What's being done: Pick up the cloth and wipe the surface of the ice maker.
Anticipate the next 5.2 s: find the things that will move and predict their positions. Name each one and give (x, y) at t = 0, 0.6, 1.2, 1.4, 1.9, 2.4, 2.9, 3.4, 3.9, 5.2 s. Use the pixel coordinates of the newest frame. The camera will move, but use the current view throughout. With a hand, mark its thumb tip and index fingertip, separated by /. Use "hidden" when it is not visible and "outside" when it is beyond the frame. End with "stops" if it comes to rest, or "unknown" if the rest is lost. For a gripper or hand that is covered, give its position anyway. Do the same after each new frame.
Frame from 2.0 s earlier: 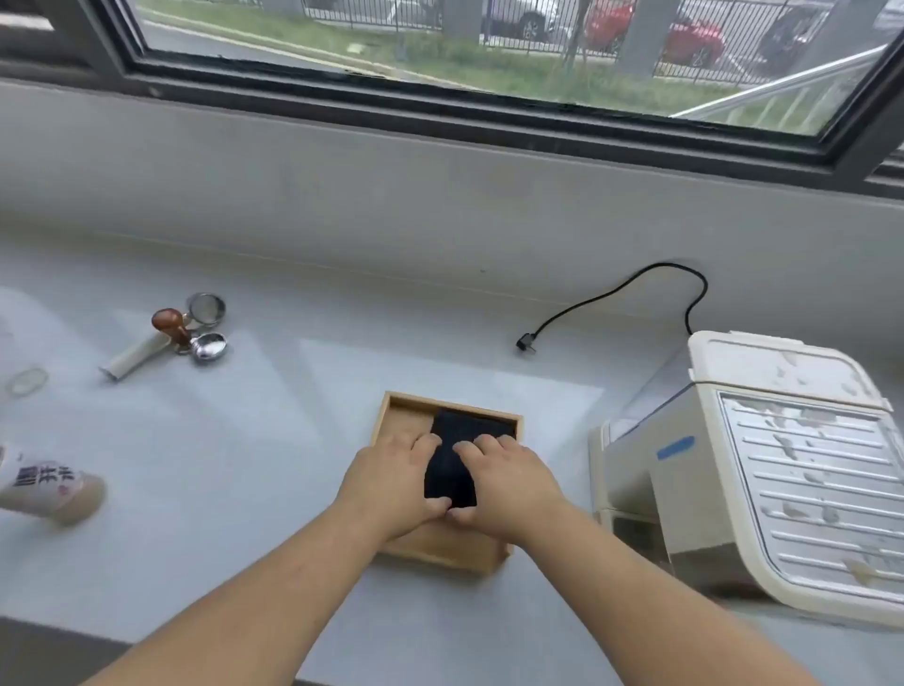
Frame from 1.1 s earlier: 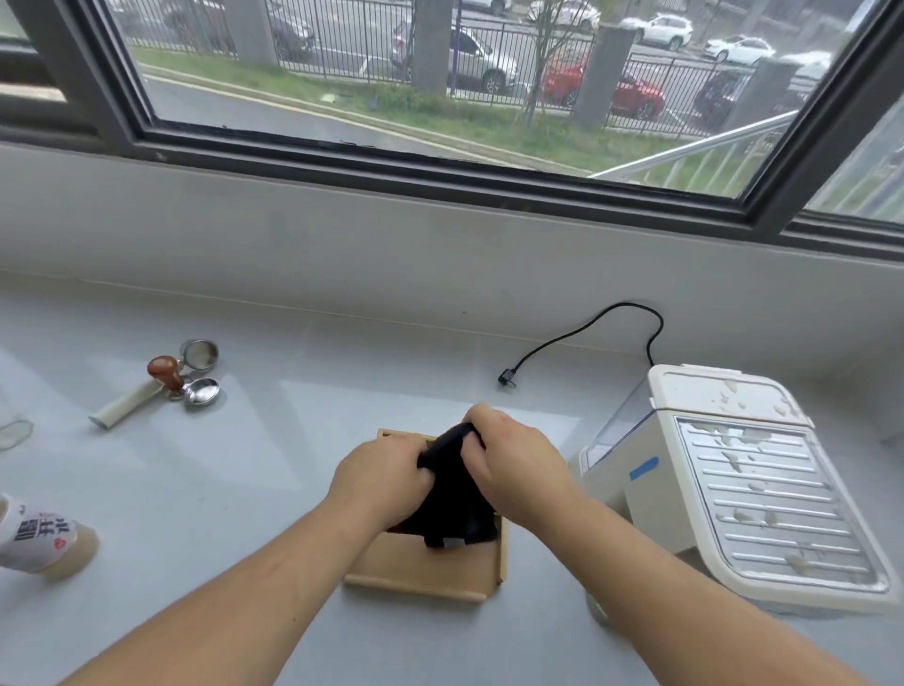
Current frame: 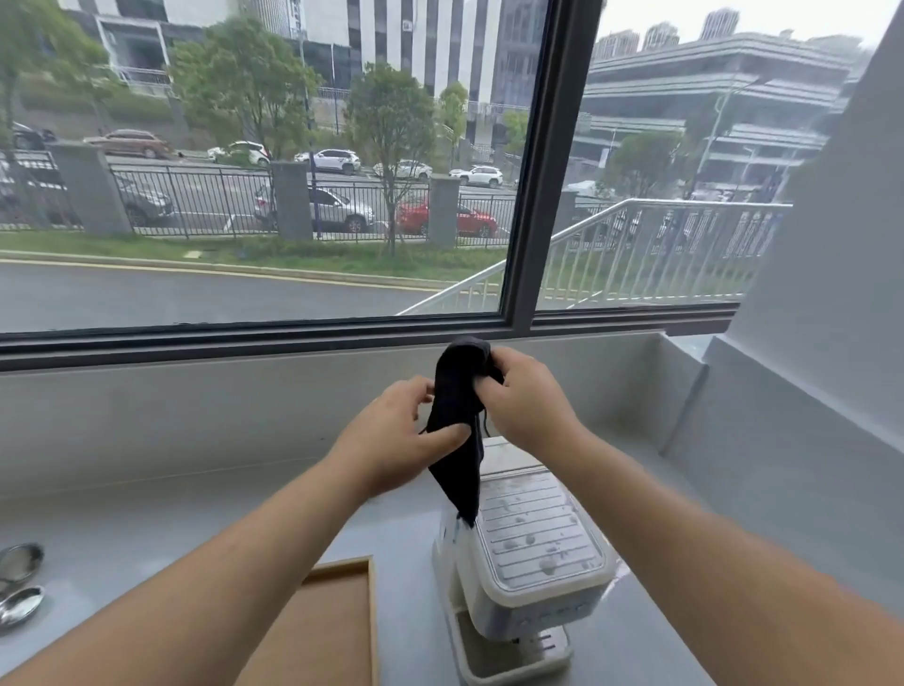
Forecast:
dark navy cloth: (458, 421) (534, 437) (477, 452) (475, 454) (504, 497) (545, 551) (529, 497) (495, 448) (506, 466) (535, 471)
left hand: (467, 427)/(451, 400) (521, 489)/(481, 435) (516, 478)/(467, 444) (518, 471)/(467, 445) (497, 464)/(473, 446) (509, 479)/(485, 447) (493, 480)/(483, 446) (484, 463)/(476, 443) (498, 462)/(485, 448) (526, 474)/(503, 448)
right hand: (481, 377)/(474, 384) (546, 398)/(535, 389) (480, 444)/(465, 428) (480, 452)/(467, 432) (502, 514)/(475, 487) (552, 555)/(526, 520) (537, 491)/(519, 460) (500, 447)/(487, 424) (490, 497)/(467, 455) (551, 466)/(537, 441)

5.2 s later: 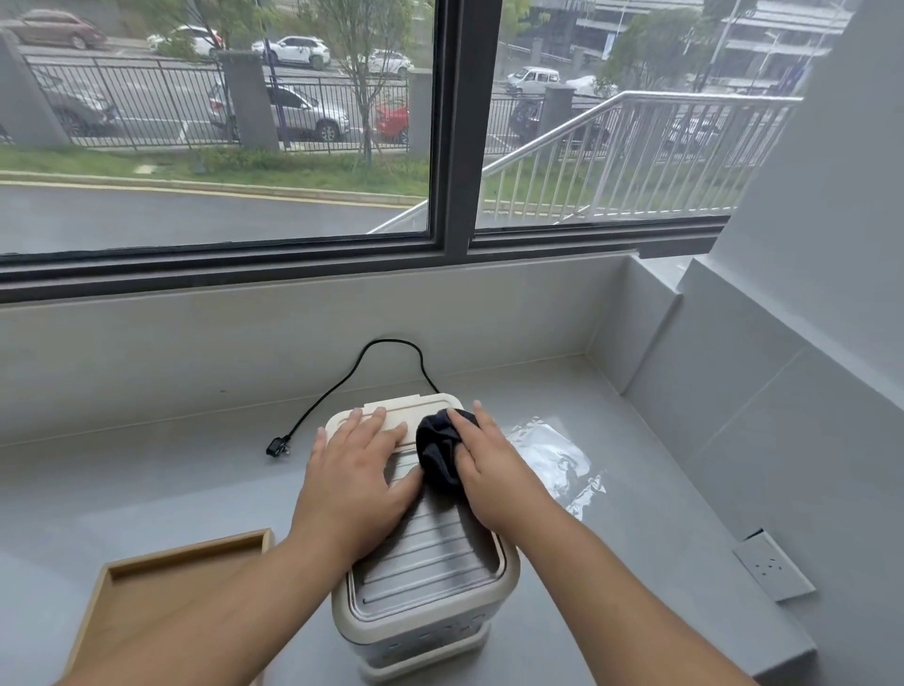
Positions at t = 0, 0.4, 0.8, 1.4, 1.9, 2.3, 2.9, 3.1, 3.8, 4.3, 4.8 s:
dark navy cloth: (442, 448) (436, 388) (426, 407) (458, 537) (387, 621) (350, 557) (336, 528) (325, 519) (334, 517) (337, 567) (387, 684)
left hand: (418, 460)/(404, 418) (427, 472)/(407, 429) (430, 470)/(407, 426) (425, 470)/(404, 429) (390, 493)/(390, 462) (272, 516)/(303, 534) (319, 499)/(330, 531) (312, 481)/(327, 481) (334, 509)/(335, 505) (340, 559)/(335, 565) (365, 656)/(360, 663)
right hand: (460, 443)/(450, 408) (459, 389)/(444, 371) (455, 405)/(437, 385) (496, 542)/(470, 499) outside/(377, 616) (304, 594)/(289, 500) (374, 530)/(388, 468) (372, 533)/(381, 463) (371, 533)/(382, 461) (370, 534)/(384, 462) (409, 532)/(416, 473)

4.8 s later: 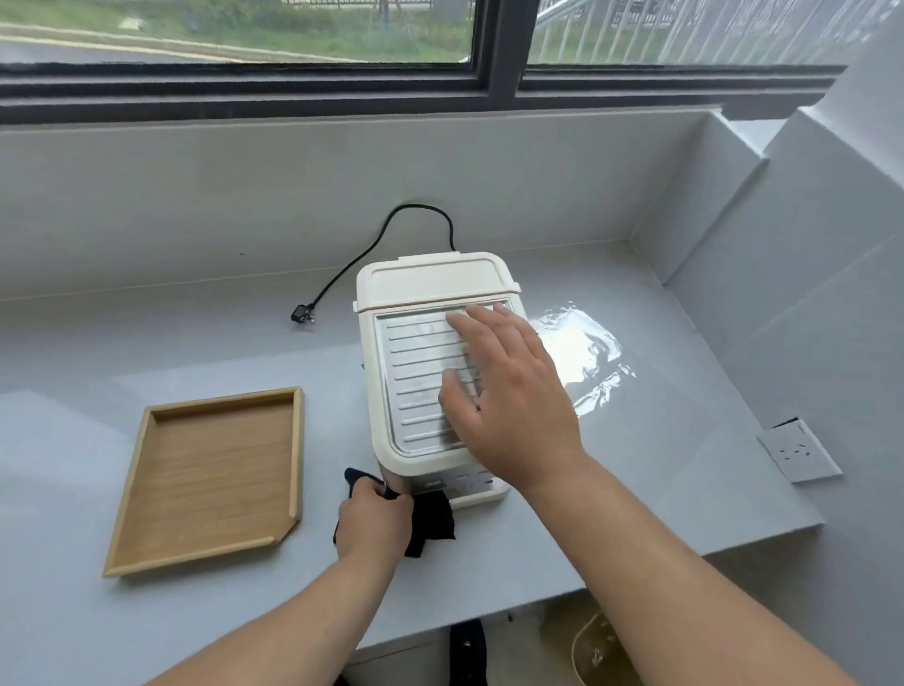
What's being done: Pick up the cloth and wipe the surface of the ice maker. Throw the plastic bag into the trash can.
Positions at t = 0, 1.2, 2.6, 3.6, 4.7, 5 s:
dark navy cloth: (417, 515) (507, 481) (506, 308) (428, 345) (403, 351) (403, 351)
left hand: (397, 492)/(392, 498) (647, 377)/(640, 360) (532, 342)/(476, 275) (378, 363)/(388, 280) (676, 399)/(657, 315) (698, 394)/(671, 334)
right hand: (451, 371)/(458, 316) (537, 456)/(535, 443) (529, 289)/(509, 273) (439, 368)/(400, 308) (663, 415)/(705, 347) (689, 418)/(717, 361)

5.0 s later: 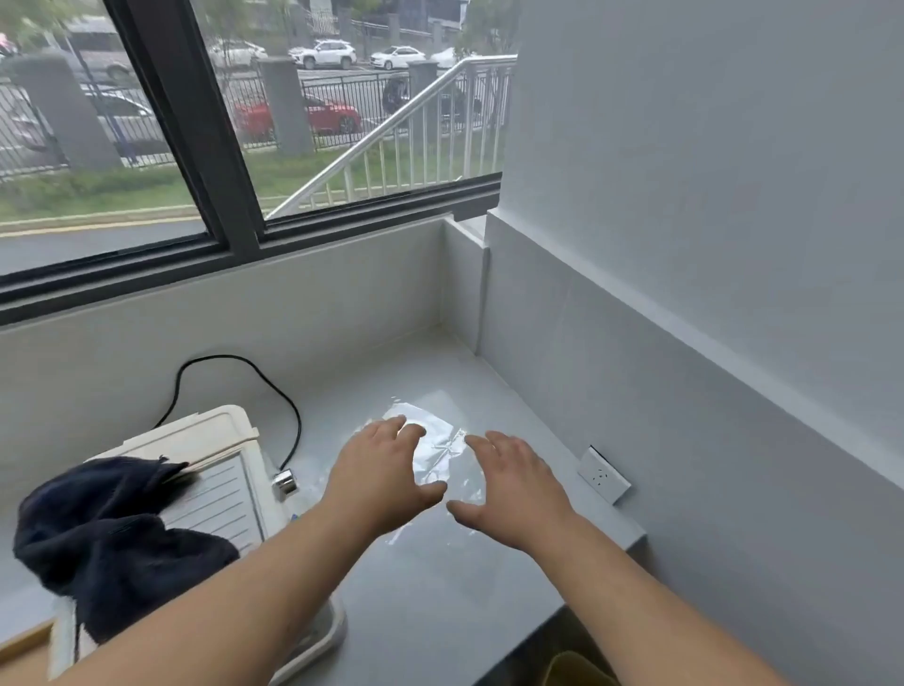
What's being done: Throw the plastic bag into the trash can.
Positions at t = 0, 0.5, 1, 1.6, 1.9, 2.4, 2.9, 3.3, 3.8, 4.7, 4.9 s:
clear plastic bag: (431, 450) (431, 450) (437, 469) (477, 491) (493, 533) (554, 633) (671, 668) (725, 666) (673, 681) outside outside
left hand: (444, 478)/(421, 426) (451, 504)/(420, 461) (435, 512)/(427, 510) (489, 499)/(488, 490) (500, 536)/(467, 475) (569, 605)/(565, 609) (681, 642)/(661, 625) (714, 682)/(672, 636) (628, 638)/(609, 557) (598, 627)/(590, 559) (597, 627)/(588, 558)
right hand: (450, 501)/(472, 434) (464, 516)/(472, 454) (472, 532)/(476, 482) (468, 517)/(470, 489) (511, 536)/(494, 530) (547, 652)/(562, 578) (705, 675)/(713, 645) (722, 660)/(749, 645) outside/(683, 651) outside/(616, 684) outside

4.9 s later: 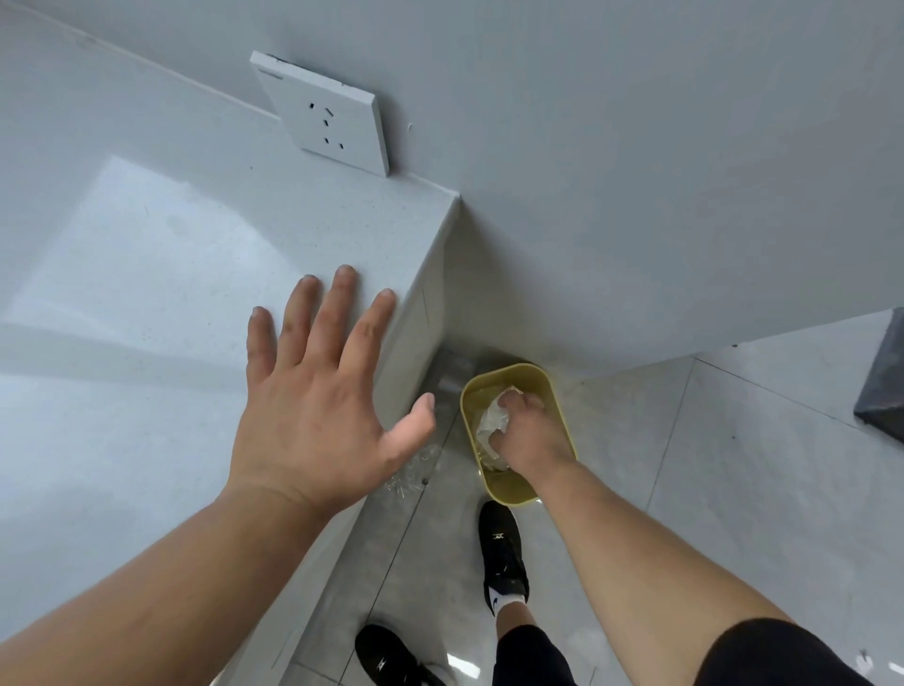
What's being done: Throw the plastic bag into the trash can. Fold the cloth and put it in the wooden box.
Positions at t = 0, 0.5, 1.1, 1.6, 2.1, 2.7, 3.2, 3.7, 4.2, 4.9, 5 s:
clear plastic bag: (494, 424) (487, 427) (499, 429) (518, 474) (518, 474) hidden hidden hidden hidden hidden hidden
left hand: (424, 395)/(376, 295) (432, 392)/(376, 298) (428, 392)/(377, 297) (433, 400)/(381, 296) (400, 451)/(310, 290) unknown
right hand: (493, 432)/(502, 400) (490, 439)/(505, 411) (494, 435)/(520, 415) (503, 446)/(535, 388) (482, 429)/(522, 298) unknown

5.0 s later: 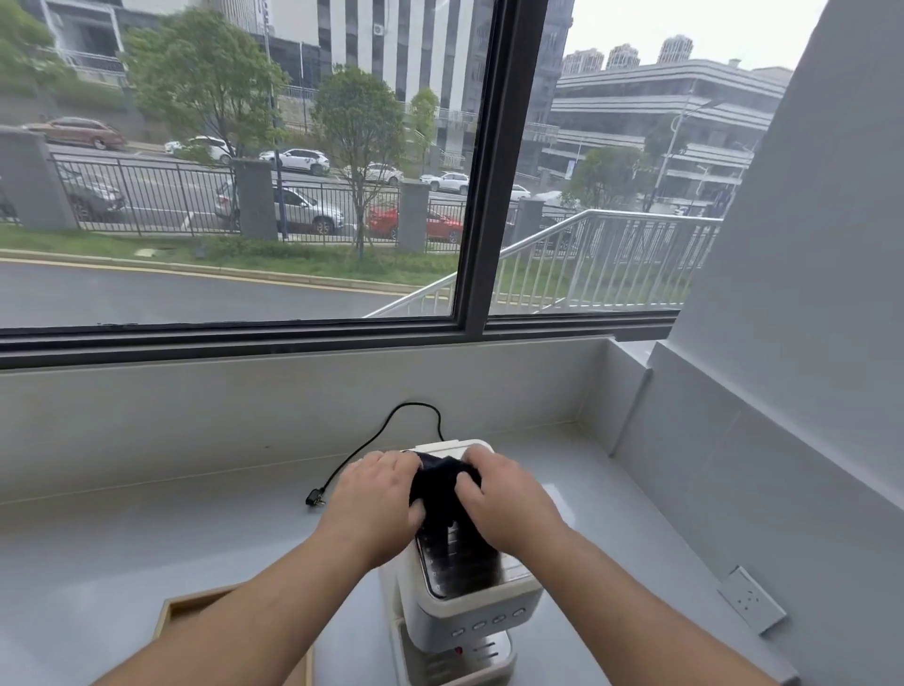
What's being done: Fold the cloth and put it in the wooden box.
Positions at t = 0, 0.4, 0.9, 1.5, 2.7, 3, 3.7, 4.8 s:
dark navy cloth: (441, 492) (467, 431) (452, 393) (359, 435) (244, 465) (221, 464) (173, 458) (181, 474)
left hand: (422, 493)/(418, 468) (482, 473)/(443, 378) (457, 421)/(420, 351) (322, 350)/(347, 369) (196, 458)/(205, 449) (140, 440)/(122, 417) (79, 422)/(106, 374) (94, 458)/(76, 464)
right hand: (466, 475)/(470, 482) (481, 378)/(469, 381) (466, 360)/(453, 352) (392, 440)/(385, 382) (294, 440)/(279, 429) (287, 417)/(299, 398) (263, 451)/(240, 402) (254, 413)/(258, 423)

